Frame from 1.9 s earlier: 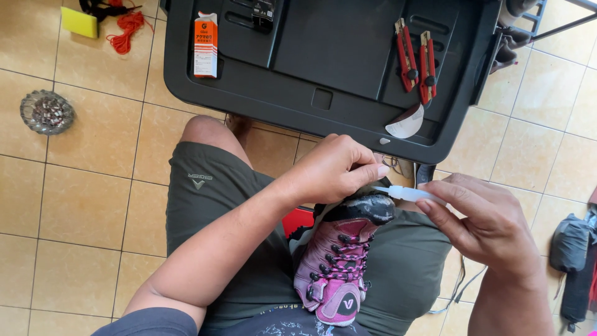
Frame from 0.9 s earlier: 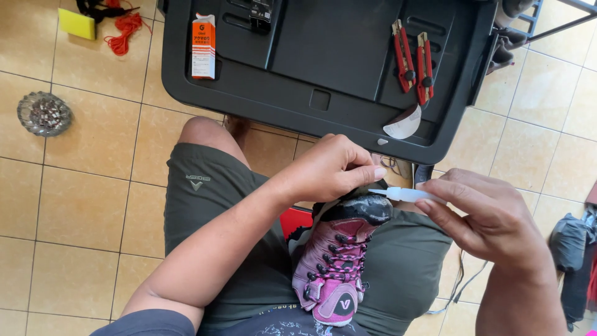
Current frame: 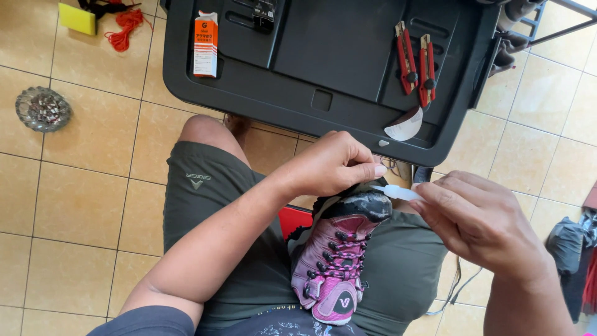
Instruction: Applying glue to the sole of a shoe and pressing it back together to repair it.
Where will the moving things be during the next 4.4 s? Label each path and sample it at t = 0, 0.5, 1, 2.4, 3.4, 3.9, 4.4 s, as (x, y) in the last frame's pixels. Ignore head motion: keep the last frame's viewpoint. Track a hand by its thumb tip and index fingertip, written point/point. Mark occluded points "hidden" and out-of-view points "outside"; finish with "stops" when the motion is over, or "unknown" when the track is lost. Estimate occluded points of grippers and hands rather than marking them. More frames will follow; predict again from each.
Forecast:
pink and black hiking shoe: (336, 253) (338, 251) (338, 252) (332, 254) (333, 252) (331, 239) (334, 232)
small white glue bottle: (407, 194) (414, 204) (413, 202) (385, 192) (393, 196) (424, 195) (412, 195)
left hand: (383, 171)/(356, 184) (382, 167)/(345, 175) (382, 168)/(349, 179) (381, 171)/(348, 180) (378, 167)/(353, 182) (364, 159)/(361, 170) (361, 188)/(359, 156)
right hand: (416, 207)/(417, 190) (420, 215)/(424, 204) (422, 211)/(425, 199) (390, 205)/(394, 190) (397, 209)/(405, 198) (430, 200)/(430, 190) (426, 198)/(418, 188)

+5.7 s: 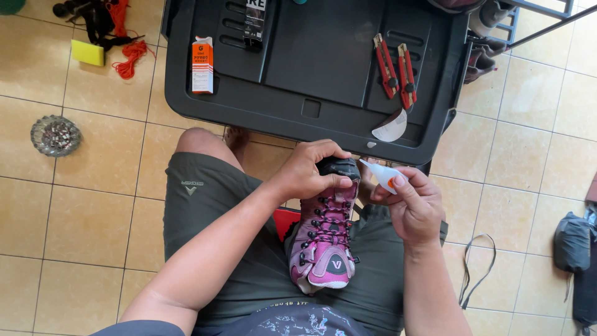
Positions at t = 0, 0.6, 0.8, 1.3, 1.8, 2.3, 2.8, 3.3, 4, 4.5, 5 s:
small white glue bottle: (388, 177) (392, 178) (393, 178) (393, 177) (390, 176) (384, 176) (371, 177) (368, 178) (367, 178) (361, 175) (358, 174)
left hand: (351, 184)/(349, 158) (349, 182)/(347, 156) (349, 182)/(347, 157) (344, 161)/(345, 157) (341, 153)/(341, 159) (343, 152)/(343, 161) (344, 149)/(344, 161) (343, 148)/(343, 162) (346, 152)/(340, 166) (345, 153)/(348, 165) (345, 152)/(349, 164)
right hand: (401, 178)/(393, 170) (404, 179)/(396, 171) (404, 180)/(398, 171) (406, 179)/(398, 172) (404, 178)/(398, 171) (390, 179)/(390, 169) (373, 180)/(380, 173) (369, 188)/(377, 179) (371, 186)/(377, 181) (368, 181)/(371, 174) (365, 181)/(370, 176)

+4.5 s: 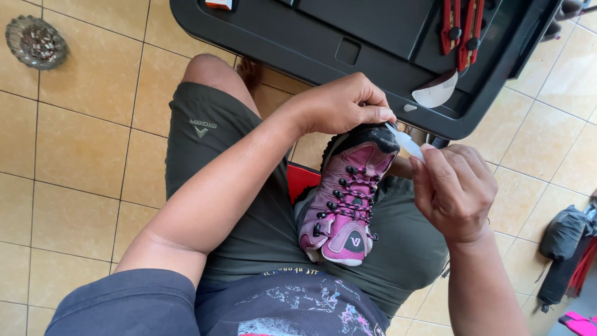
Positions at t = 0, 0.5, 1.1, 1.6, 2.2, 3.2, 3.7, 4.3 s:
small white glue bottle: (411, 148) (409, 147) (417, 150) (452, 159) (448, 156) (449, 154) (443, 152) (438, 150)
left hand: (394, 117)/(391, 132) (395, 116)/(393, 132) (382, 156)/(396, 125) (385, 144)/(396, 123) (387, 150)/(389, 135) (385, 149)/(393, 129) (379, 142)/(387, 124) (385, 152)/(383, 119)
right hand: (419, 157)/(424, 150) (416, 157)/(423, 152) (426, 161)/(431, 155) (459, 162)/(459, 158) (462, 163)/(461, 154) (464, 162)/(461, 152) (455, 160)/(450, 150) (451, 155)/(446, 148)

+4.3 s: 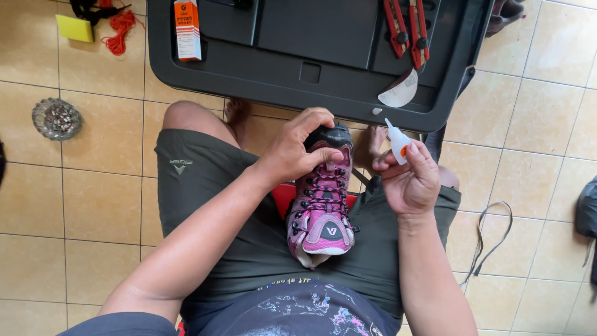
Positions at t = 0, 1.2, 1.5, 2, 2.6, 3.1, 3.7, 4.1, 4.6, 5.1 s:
pink and black hiking shoe: (323, 191) (326, 195) (326, 196) (325, 209) (324, 211) (325, 210) (324, 210) (320, 205) stops
left hand: (342, 155)/(333, 127) (349, 150)/(339, 133) (348, 152)/(338, 135) (343, 166)/(332, 148) (344, 169)/(334, 149) (345, 168)/(334, 146) (324, 113)/(353, 123) (332, 130)/(342, 126) (327, 123)/(346, 128) (347, 157)/(335, 127)

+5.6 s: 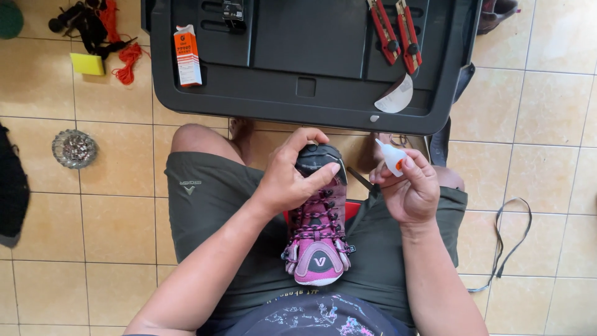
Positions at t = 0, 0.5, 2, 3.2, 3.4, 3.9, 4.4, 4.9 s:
small white glue bottle: (393, 159) (379, 172) (362, 176) (360, 178) (360, 179) (361, 181) (357, 183) (363, 183)
left hand: (335, 169)/(326, 140) (337, 172)/(333, 142) (335, 172)/(333, 148) (334, 174)/(333, 148) (335, 173)/(333, 148) (333, 175)/(332, 148) (338, 175)/(336, 148) (338, 177)/(335, 143)
right hand: (407, 161)/(400, 152) (393, 175)/(385, 165) (365, 178)/(370, 170) (362, 183)/(367, 174) (362, 185)/(367, 176) (366, 188)/(369, 179) (359, 193)/(366, 184) (367, 194)/(372, 183)

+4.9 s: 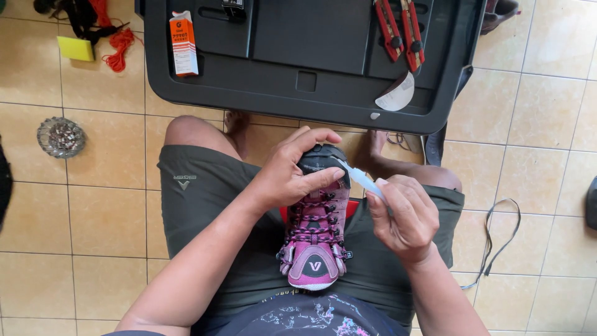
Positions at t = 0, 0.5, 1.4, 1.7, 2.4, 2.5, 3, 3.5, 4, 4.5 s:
pink and black hiking shoe: (316, 217) (316, 219) (315, 220) (318, 220) (318, 224) (318, 224) (319, 227) (318, 228) (314, 217) (312, 201)
small white glue bottle: (367, 183) (366, 180) (388, 176) (403, 156) (394, 138) (389, 141) (384, 145) (391, 144) (371, 71) (350, 53)
left hand: (341, 175)/(339, 141) (344, 179)/(340, 145) (341, 183)/(337, 148) (343, 189)/(340, 140) (347, 188)/(340, 152) (347, 188)/(339, 152) (350, 193)/(338, 151) (347, 190)/(335, 154) (342, 179)/(330, 144) (337, 161)/(326, 129)
right hand: (370, 194)/(376, 183) (369, 186)/(375, 177) (392, 181)/(394, 172) (417, 162)/(410, 156) (402, 147)/(395, 138) (398, 149)/(392, 141) (395, 154)/(391, 146) (399, 151)/(399, 141) (363, 78)/(373, 73) (346, 58)/(355, 56)

